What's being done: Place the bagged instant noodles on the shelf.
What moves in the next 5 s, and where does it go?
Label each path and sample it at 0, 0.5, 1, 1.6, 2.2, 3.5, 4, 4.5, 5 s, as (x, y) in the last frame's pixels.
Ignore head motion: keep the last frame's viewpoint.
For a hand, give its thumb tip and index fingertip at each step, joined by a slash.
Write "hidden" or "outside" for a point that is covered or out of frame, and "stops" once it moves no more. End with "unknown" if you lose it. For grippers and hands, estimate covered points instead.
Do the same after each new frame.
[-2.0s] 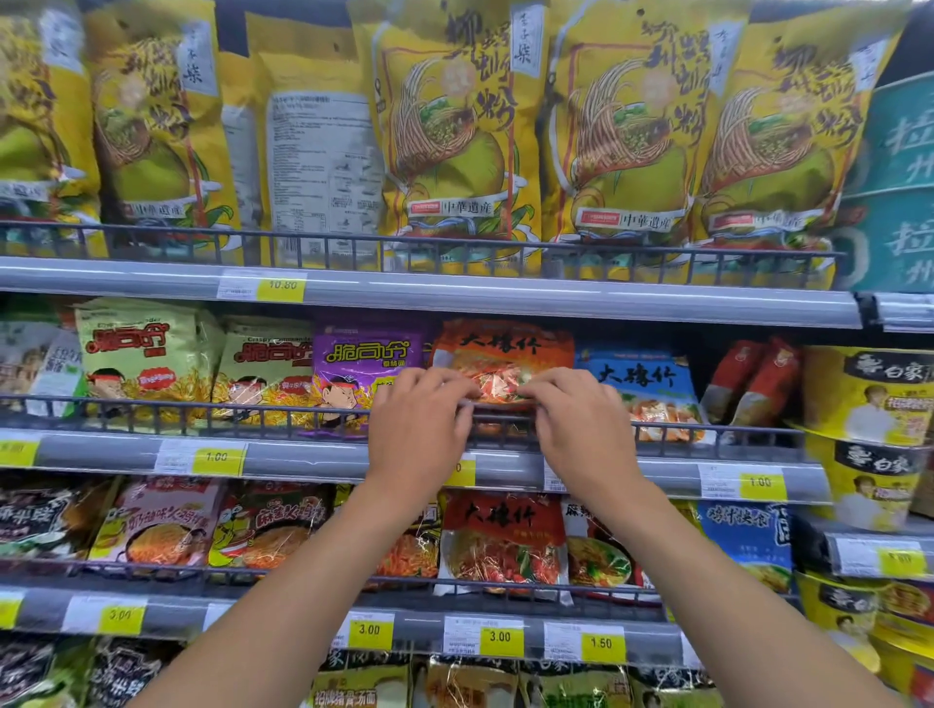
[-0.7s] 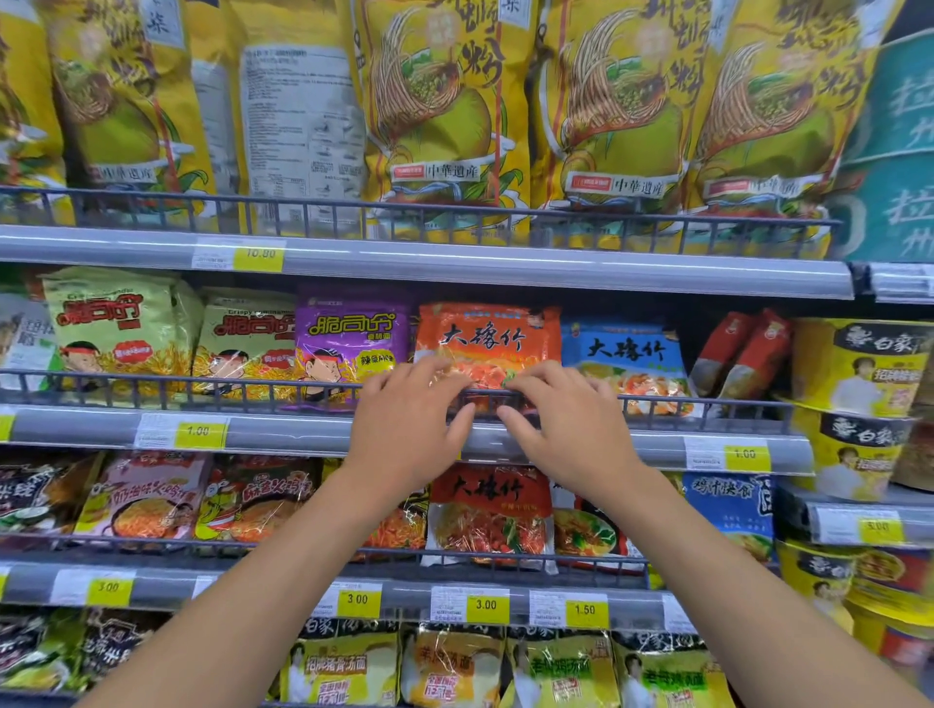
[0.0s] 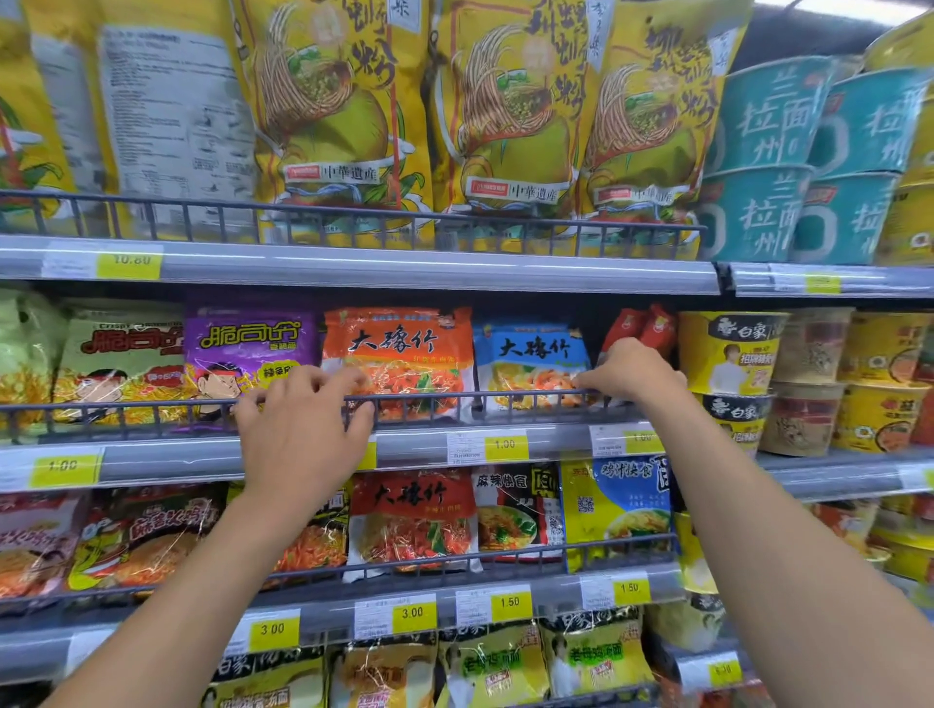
pink instant noodle bag: (29, 547) (29, 547) (29, 547) (29, 547) (29, 547) outside outside (2, 546) (2, 546)
dark brown spicy noodle bag: (146, 537) (146, 537) (146, 537) (146, 537) (146, 537) (122, 535) (142, 534) (151, 533) (152, 533)
left hand: (366, 402)/(358, 378) (371, 416)/(355, 390) (378, 426)/(381, 384) (364, 440)/(360, 382) (312, 543)/(315, 487) outside outside outside outside
right hand: (568, 376)/(600, 381) (569, 383)/(580, 379) (565, 376)/(583, 391) (575, 371)/(589, 382) (533, 462)/(531, 452) (159, 545)/(191, 535) (168, 550)/(208, 536) (155, 557)/(217, 517) (169, 554)/(214, 518)

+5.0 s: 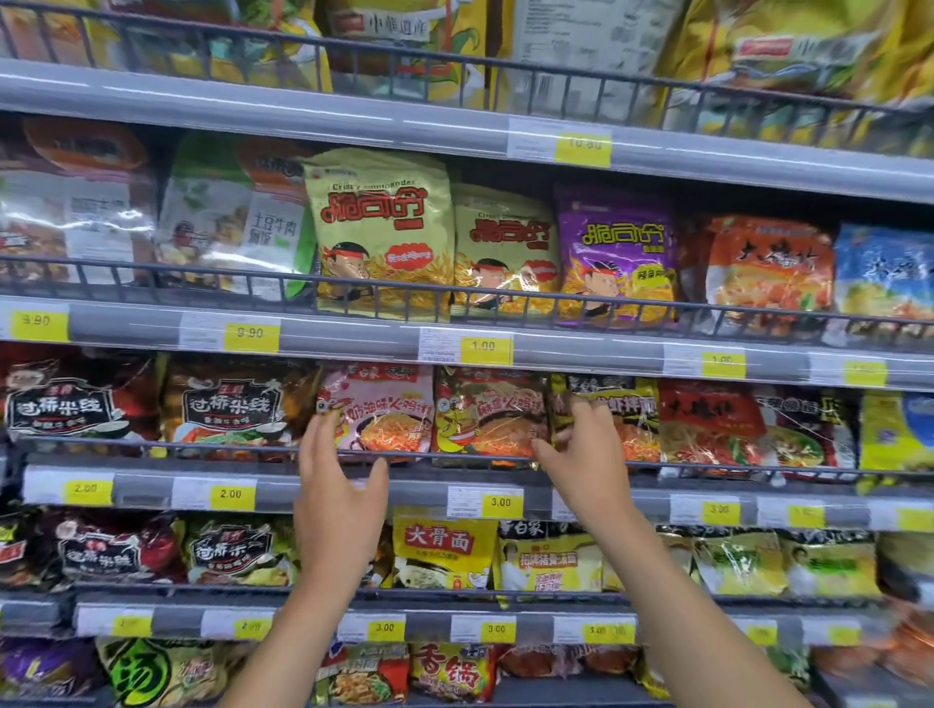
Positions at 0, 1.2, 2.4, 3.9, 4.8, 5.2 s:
yellow and black crayfish noodle bag: (620, 419) (601, 423) (600, 419) stops
left hand: (386, 454)/(341, 409) (602, 450)/(549, 425) (598, 446)/(546, 429) (426, 571)/(394, 553) (435, 571)/(400, 571) (587, 607)/(586, 604)
right hand: (533, 434)/(559, 408) (739, 453)/(776, 464) (742, 454)/(780, 467) (547, 577)/(604, 554) (549, 574)/(587, 559) (686, 574)/(699, 571)

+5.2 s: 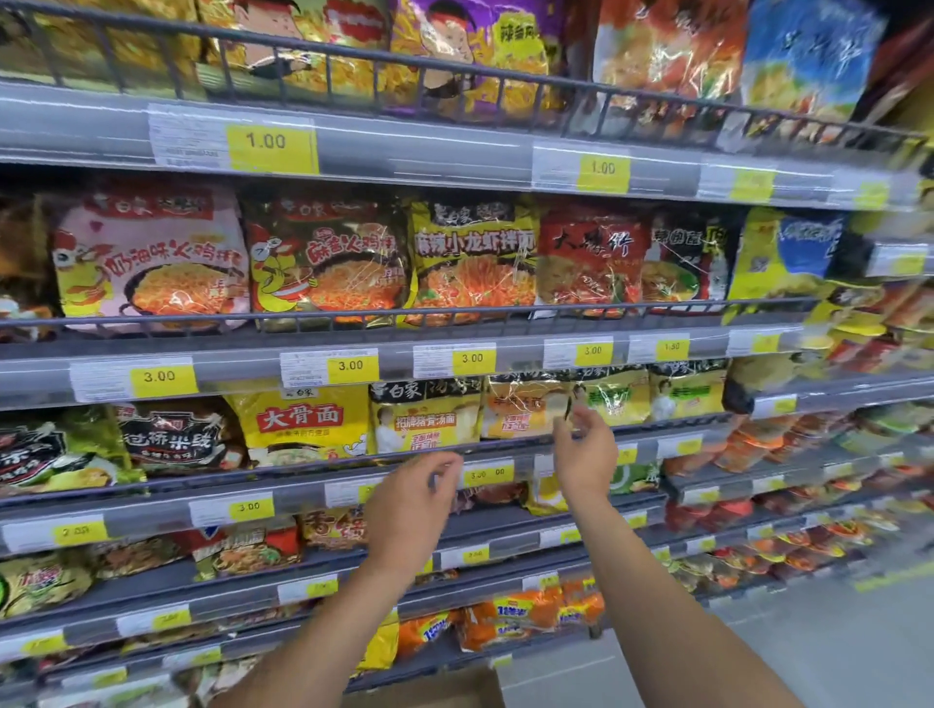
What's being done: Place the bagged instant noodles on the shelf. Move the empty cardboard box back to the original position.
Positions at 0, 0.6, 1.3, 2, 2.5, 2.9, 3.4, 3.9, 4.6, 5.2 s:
left hand: (457, 459)/(458, 456) (516, 417)/(494, 419) (541, 421)/(518, 413) (617, 417)/(588, 412) (598, 408)/(576, 400) (585, 406)/(581, 410) (590, 413)/(569, 410) (602, 425)/(581, 401) (496, 549)/(472, 497) (361, 697)/(333, 634)
right hand: (560, 414)/(572, 411) (580, 408)/(583, 413) (632, 405)/(633, 406) (702, 407)/(730, 398) (698, 404)/(723, 397) (715, 400)/(726, 411) (715, 401)/(716, 408) (700, 430)/(729, 403) (623, 515)/(652, 471) (515, 623)/(543, 563)

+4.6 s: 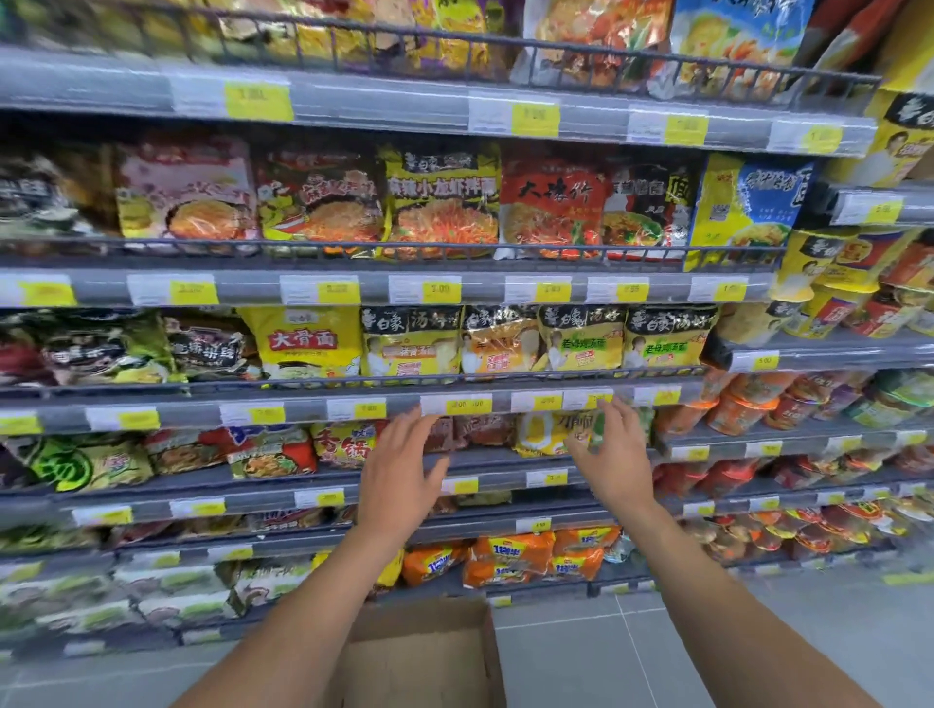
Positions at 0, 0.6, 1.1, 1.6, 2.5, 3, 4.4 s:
empty cardboard box: (420, 660) (420, 660) (420, 660) (420, 660) (423, 702) (423, 706) (411, 685)
left hand: (447, 453)/(432, 411) (332, 560)/(316, 513) (337, 607)/(322, 564) (333, 646)/(319, 607) (323, 693)/(318, 698) (310, 697)/(314, 707) (221, 648)/(230, 663)
right hand: (567, 438)/(602, 405) (466, 522)/(499, 480) (466, 573)/(486, 532) (468, 619)/(489, 588) (493, 671)/(497, 674) (500, 674)/(500, 676) outside/(526, 695)

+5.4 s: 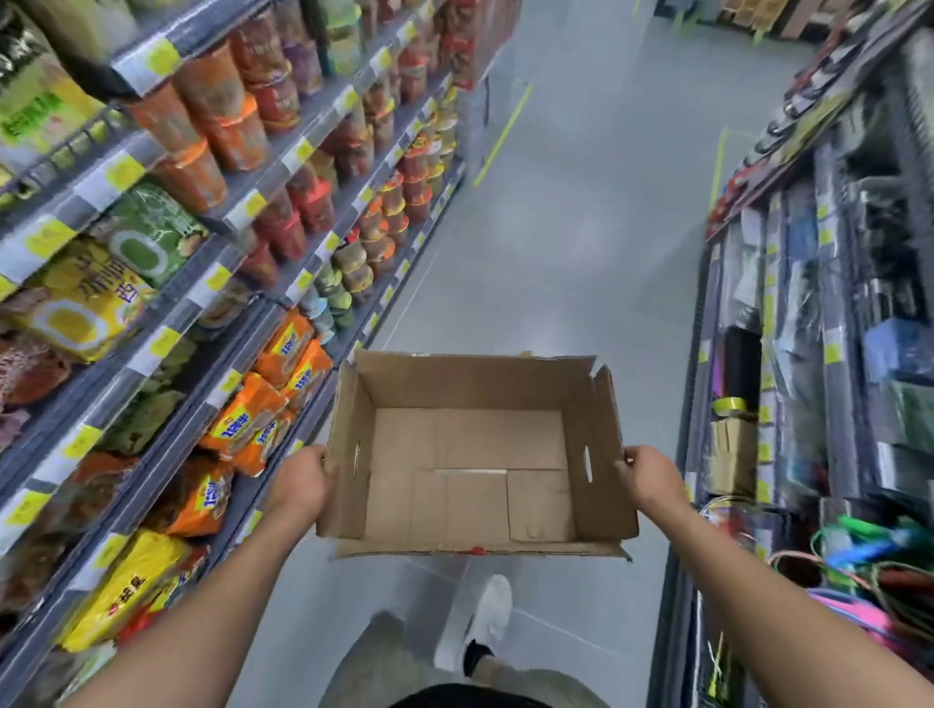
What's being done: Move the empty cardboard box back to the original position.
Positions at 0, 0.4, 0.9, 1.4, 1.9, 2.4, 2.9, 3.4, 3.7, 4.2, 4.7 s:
empty cardboard box: (479, 455) (521, 390) (544, 262) (597, 165) (610, 92) (632, 40) (639, 0) outside outside (559, 24) (540, 72)
left hand: (333, 463)/(329, 478) (392, 376)/(389, 389) (433, 240)/(430, 248) (498, 148)/(494, 154) (526, 80)/(527, 85) (562, 21)/(561, 27) outside/(574, 2) (540, 5)/outside (540, 18)/(545, 11) (544, 45)/(545, 46) (529, 93)/(528, 93)
right hand: (617, 465)/(612, 471) (653, 411)/(650, 416) (662, 292)/(660, 299) (701, 190)/(704, 192) (698, 103)/(697, 107) (711, 52)/(712, 60) outside/(705, 5) outside outside outside/(574, 3) (557, 47)/(555, 52)

